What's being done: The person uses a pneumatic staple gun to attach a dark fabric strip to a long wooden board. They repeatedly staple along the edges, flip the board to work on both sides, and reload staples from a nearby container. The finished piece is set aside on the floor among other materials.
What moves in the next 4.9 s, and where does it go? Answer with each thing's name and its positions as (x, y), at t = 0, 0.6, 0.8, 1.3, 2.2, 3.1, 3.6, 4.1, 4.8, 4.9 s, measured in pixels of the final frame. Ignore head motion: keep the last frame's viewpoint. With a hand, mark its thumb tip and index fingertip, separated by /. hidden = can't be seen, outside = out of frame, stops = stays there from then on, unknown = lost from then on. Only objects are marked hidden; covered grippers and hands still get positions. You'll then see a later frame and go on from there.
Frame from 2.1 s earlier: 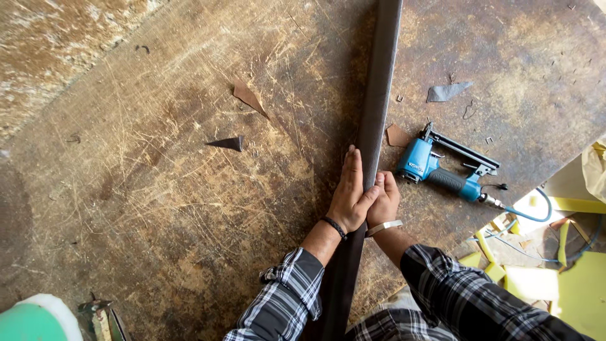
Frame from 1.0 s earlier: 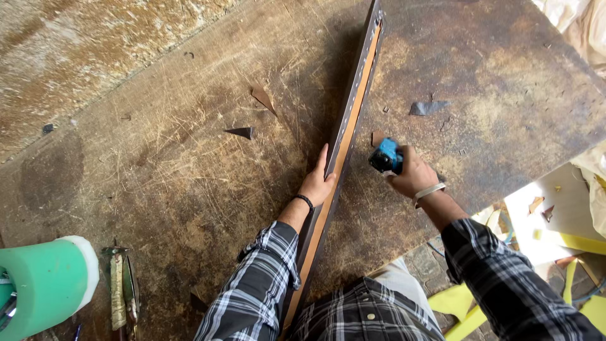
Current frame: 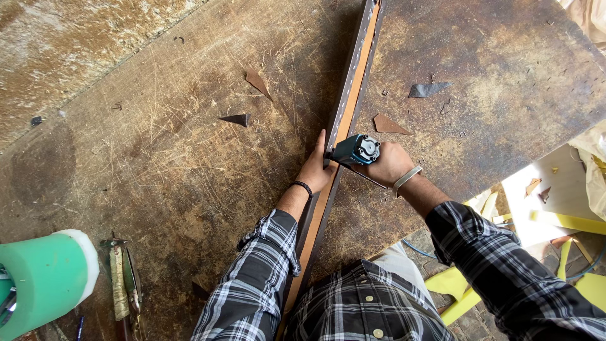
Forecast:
long board wrapped in dark fabric: (340, 137) (338, 148) (338, 144) (344, 133) (335, 151) (342, 124) (340, 129) (340, 123) (335, 144) (335, 137)
blue pneumatic staple gun: (358, 153) (373, 150) (395, 152) (407, 162) stops
left hand: (332, 168)/(322, 128) (334, 170)/(320, 128) (334, 170)/(320, 129) (352, 151)/(330, 118) (322, 184)/(314, 159) (342, 151)/(328, 117) (343, 147)/(327, 120) (347, 146)/(330, 119) (323, 199)/(309, 170) (333, 183)/(319, 153)
right hand: (353, 165)/(374, 163) (370, 164)/(385, 152) (385, 168)/(395, 141) (345, 166)/(336, 175) (351, 156)/(342, 162) (348, 156)/(340, 160) (335, 170)/(333, 171) (342, 164)/(330, 167) (349, 158)/(340, 164) (346, 159)/(336, 164)

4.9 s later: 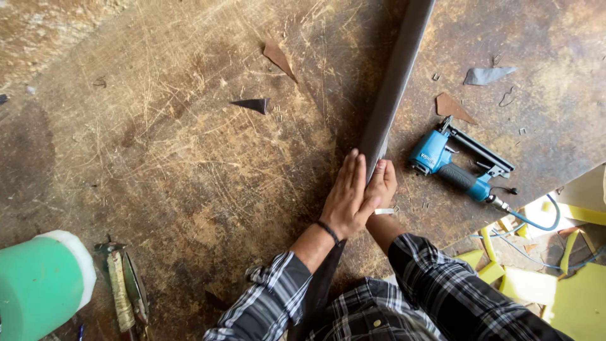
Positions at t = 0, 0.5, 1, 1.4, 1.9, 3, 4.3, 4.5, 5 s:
long board wrapped in dark fabric: (377, 137) (382, 127) (387, 112) (391, 106) (391, 104) (390, 113) (394, 126) (393, 121) (395, 127)
blue pneumatic staple gun: (454, 163) (454, 163) (455, 159) (419, 149) (410, 151) (432, 163) (455, 174) stops
left hand: (377, 194)/(359, 157) (369, 191)/(362, 152) (362, 184)/(354, 142) (361, 185)/(352, 144) (360, 189)/(352, 144) (363, 189)/(356, 138) (378, 182)/(362, 155) (383, 186)/(364, 156) (380, 190)/(364, 158)
right hand: (385, 162)/(372, 167) (380, 157)/(371, 163) (443, 181)/(461, 142) (420, 168)/(435, 164) (410, 169)/(426, 164) (429, 182)/(441, 161) (387, 170)/(387, 167) (392, 166)/(391, 169) (402, 157)/(389, 159)

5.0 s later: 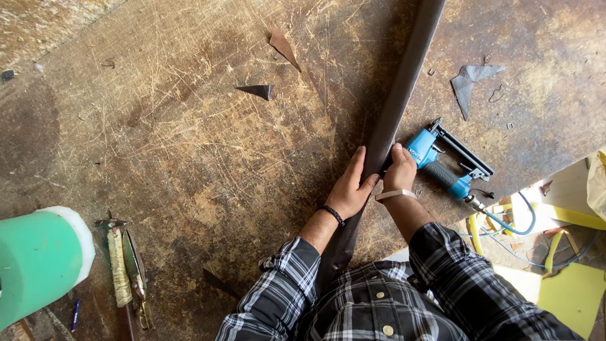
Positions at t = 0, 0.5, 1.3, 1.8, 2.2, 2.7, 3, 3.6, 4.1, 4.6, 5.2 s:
long board wrapped in dark fabric: (392, 116) (392, 113) (411, 87) (407, 89) (409, 87) (410, 87) (411, 86) (409, 88) (411, 90) (412, 105) (400, 128)
blue pneumatic staple gun: (441, 160) (441, 160) (452, 165) (423, 163) (429, 155) (436, 146) (426, 151) (411, 175) (440, 166) (457, 167) (457, 167)
left hand: (376, 176)/(361, 145) (385, 168)/(366, 135) (374, 175)/(366, 137) (374, 172)/(364, 135) (373, 173)/(364, 134) (374, 173)/(365, 135) (373, 175)/(364, 135) (369, 181)/(364, 134) (376, 181)/(367, 136) (391, 174)/(367, 143) (366, 209)/(357, 181)
right hand: (398, 145)/(385, 147) (391, 145)/(381, 151) (415, 168)/(425, 156) (420, 184)/(431, 158) (424, 169)/(428, 163) (426, 161)/(437, 156) (420, 164)/(434, 155) (401, 186)/(424, 183) (422, 184)/(432, 144) (376, 205)/(369, 210) (390, 188)/(381, 194)

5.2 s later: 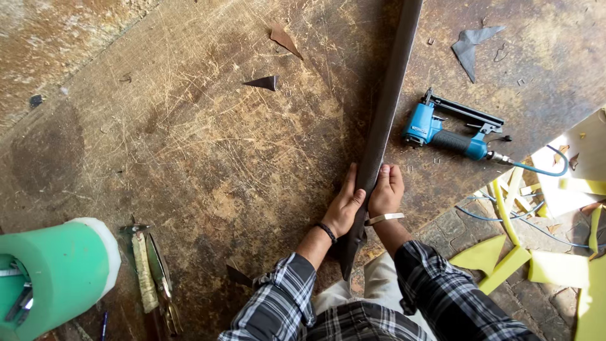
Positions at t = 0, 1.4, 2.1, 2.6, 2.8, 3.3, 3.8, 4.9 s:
long board wrapped in dark fabric: (387, 104) (388, 79) (391, 80) (391, 75) (393, 78) (403, 96) (391, 126) (405, 97)
blue pneumatic staple gun: (448, 128) (437, 134) (398, 167) (390, 182) (414, 157) (452, 152) (452, 152) (434, 165)
left hand: (361, 188)/(352, 163) (357, 188)/(347, 151) (355, 188)/(344, 151) (357, 195)/(346, 152) (361, 193)/(346, 151) (383, 185)/(365, 153) (358, 220)/(350, 193) (348, 223)/(334, 192)
right hand: (385, 167)/(378, 175) (427, 159)/(439, 122) (403, 179)/(419, 177) (402, 193)/(410, 187) (419, 170)/(422, 147) (373, 202)/(361, 216) (384, 197)/(376, 205) (432, 172)/(438, 141)

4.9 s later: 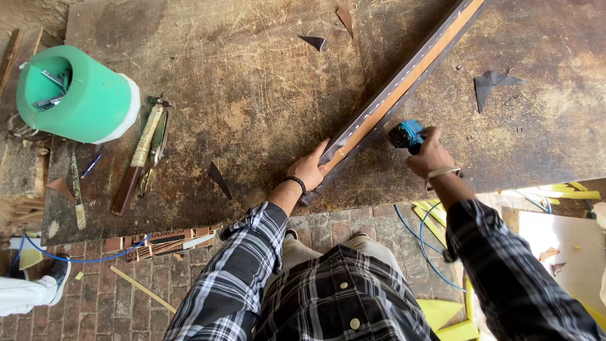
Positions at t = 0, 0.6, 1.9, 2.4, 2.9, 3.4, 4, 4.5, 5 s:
long board wrapped in dark fabric: (409, 78) (403, 83) (387, 89) (387, 94) (396, 85) (391, 89) (373, 95) (344, 102) (341, 101)
blue pneumatic staple gun: (409, 138) (369, 158) (335, 183) (335, 187) (345, 189) (333, 187) (336, 202) (312, 197) (311, 199)
left hand: (324, 166)/(325, 137) (328, 168)/(330, 137) (319, 188)/(313, 161) (320, 188)/(315, 161) (315, 188)/(308, 159) (305, 189)/(309, 161) (302, 198)/(293, 168) stops
right hand: (409, 158)/(425, 136) (367, 171)/(381, 174) (341, 196)/(361, 199) (338, 198)/(357, 203) (344, 200)/(358, 195) (336, 200)/(353, 200) (338, 215)/(350, 211) (316, 211)/(330, 212) (315, 210)/(326, 203)

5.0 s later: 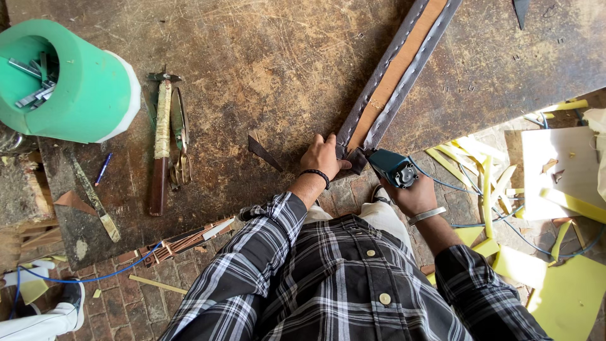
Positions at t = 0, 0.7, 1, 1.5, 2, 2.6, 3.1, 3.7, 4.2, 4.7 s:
long board wrapped in dark fabric: (410, 49) (418, 43) (432, 29) (434, 28) (327, 57) stops
blue pneumatic staple gun: (391, 169) (398, 156) (423, 167) (452, 155) (470, 137) (387, 107) (273, 87) (247, 95) (253, 107) (338, 120)
strip of metal staples: hidden hidden hidden hidden hidden hidden hidden (84, 58) (206, 93) (294, 130)
left hand: (351, 168)/(329, 135) (347, 167)/(333, 134) (368, 153)/(343, 112) (355, 164)/(339, 114) (414, 157)/(403, 127) (355, 140)/(336, 130) (111, 99)/(110, 96) (74, 82)/(82, 85) (184, 103)/(190, 96) (280, 133)/(288, 124)
right hand: (380, 179)/(387, 169) (389, 168)/(401, 167) (412, 176)/(421, 175) (440, 163)/(440, 154) (476, 134)/(447, 126) (390, 105)/(366, 103) (278, 80)/(263, 80) (246, 93)/(240, 92) (252, 107)/(241, 104) (344, 119)/(320, 111)

